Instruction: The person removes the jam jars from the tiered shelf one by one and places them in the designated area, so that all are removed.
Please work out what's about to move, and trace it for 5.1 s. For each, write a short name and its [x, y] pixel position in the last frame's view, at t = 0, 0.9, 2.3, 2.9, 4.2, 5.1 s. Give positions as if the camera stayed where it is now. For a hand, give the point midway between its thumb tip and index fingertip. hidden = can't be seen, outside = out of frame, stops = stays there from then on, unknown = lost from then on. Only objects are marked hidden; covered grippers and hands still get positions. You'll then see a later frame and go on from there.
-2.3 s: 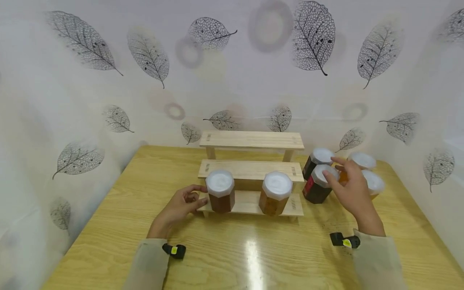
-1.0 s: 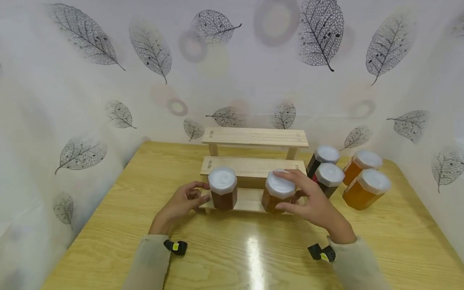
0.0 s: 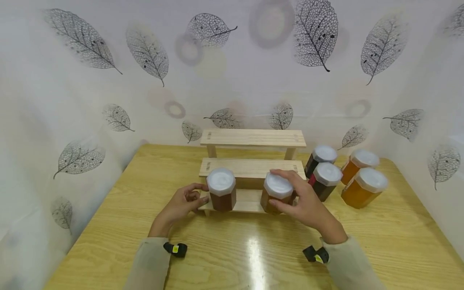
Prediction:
amber jam jar with white lid: [276, 193] [290, 190] [345, 201] [356, 205] [361, 211] [364, 213]
right hand: [271, 188] [286, 184] [344, 197] [357, 199] [363, 203] [369, 206]

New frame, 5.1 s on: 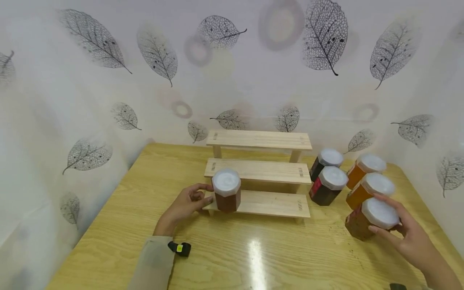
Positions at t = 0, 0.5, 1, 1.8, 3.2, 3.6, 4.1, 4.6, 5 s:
reddish-brown jam jar with white lid: [227, 191] [227, 191] [227, 191] [227, 191] [227, 191] [227, 189] [227, 190] [233, 190] [253, 190]
right hand: [375, 211] [380, 205] [359, 198] [299, 192] [230, 191] [224, 192] [223, 190] [230, 188] [252, 187]

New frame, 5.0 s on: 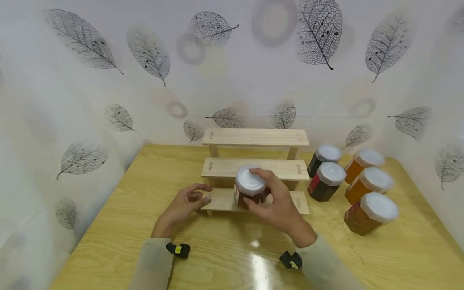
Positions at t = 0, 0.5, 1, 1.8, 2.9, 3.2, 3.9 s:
reddish-brown jam jar with white lid: [250, 188] [285, 190] [311, 189] [324, 193] [330, 196] [330, 199] hidden
right hand: [248, 187] [284, 188] [312, 188] [327, 190] [334, 195] [333, 198] unknown

